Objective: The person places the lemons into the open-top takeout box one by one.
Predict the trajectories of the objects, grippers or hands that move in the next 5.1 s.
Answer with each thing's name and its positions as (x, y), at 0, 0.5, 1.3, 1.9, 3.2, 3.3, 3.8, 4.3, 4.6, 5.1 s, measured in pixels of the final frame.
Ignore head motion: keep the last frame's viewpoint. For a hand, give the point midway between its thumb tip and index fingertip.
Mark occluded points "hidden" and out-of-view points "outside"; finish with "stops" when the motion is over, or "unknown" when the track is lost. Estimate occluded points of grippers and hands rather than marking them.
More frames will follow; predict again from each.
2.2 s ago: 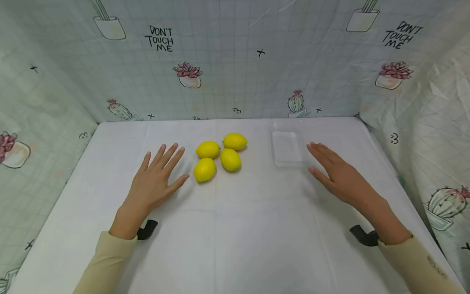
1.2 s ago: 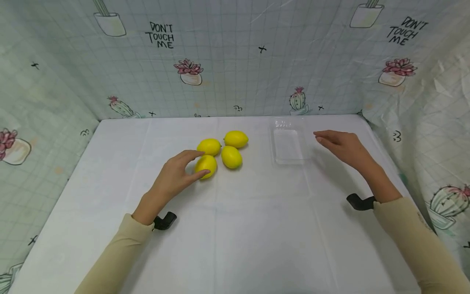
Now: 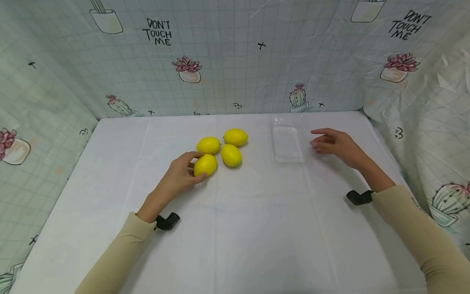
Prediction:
left hand: (203, 166) (199, 167) (207, 168) (210, 168) (208, 170) (208, 170) (210, 169) (207, 170) (208, 170) (211, 172)
right hand: (312, 138) (309, 138) (309, 138) (310, 141) (306, 145) stops

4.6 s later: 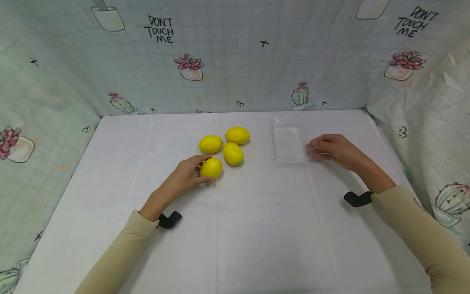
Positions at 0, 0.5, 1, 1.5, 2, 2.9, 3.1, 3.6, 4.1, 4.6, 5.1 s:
yellow lemon: (211, 169) (215, 169) (218, 163) (234, 146) (252, 134) (274, 109) (278, 107) (294, 114) (297, 125) (294, 130) (296, 126)
left hand: (210, 169) (212, 171) (215, 164) (231, 146) (249, 134) (273, 109) (276, 108) (290, 113) (295, 124) stops

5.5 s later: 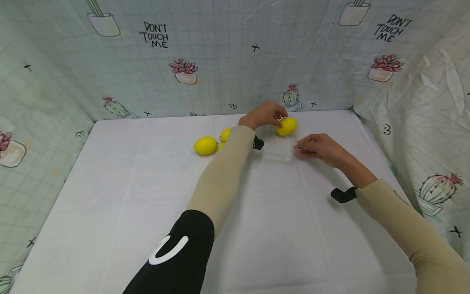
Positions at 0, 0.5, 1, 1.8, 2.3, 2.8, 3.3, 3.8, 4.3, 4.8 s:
left hand: (284, 123) (284, 120) (253, 113) (203, 138) (196, 144) (201, 145) (198, 146) (199, 144) (207, 148) (205, 152)

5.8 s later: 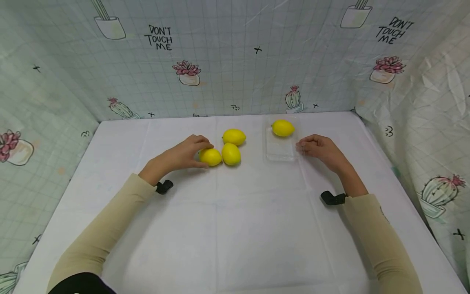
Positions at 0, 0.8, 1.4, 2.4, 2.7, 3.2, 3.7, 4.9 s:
yellow lemon: (211, 157) (209, 157) (208, 155) (222, 141) (229, 138) (245, 129) (256, 127) (277, 122)
left hand: (208, 159) (206, 159) (204, 156) (219, 142) (226, 139) (240, 130) (254, 127) (274, 123)

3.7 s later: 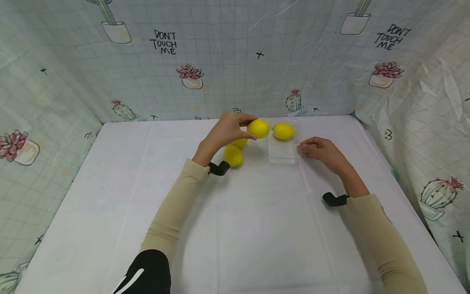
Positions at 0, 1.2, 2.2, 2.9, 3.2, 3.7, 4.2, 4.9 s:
yellow lemon: (258, 129) (278, 125) (275, 126) (276, 129) (276, 136) stops
left hand: (256, 129) (275, 126) (276, 124) (276, 126) (272, 123) (250, 123) (235, 133) (227, 147)

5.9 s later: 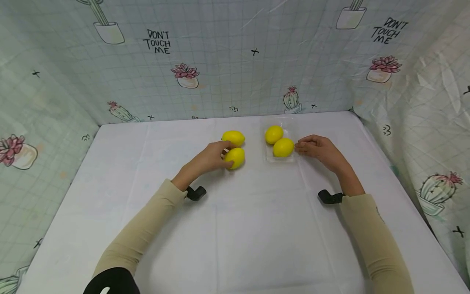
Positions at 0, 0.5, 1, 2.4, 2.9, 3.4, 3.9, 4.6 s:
yellow lemon: (234, 158) (238, 162) (234, 163) (236, 162) (241, 151) (248, 140) (265, 132) (275, 143)
left hand: (233, 156) (236, 163) (232, 162) (234, 163) (239, 152) (248, 141) (264, 133) (275, 142)

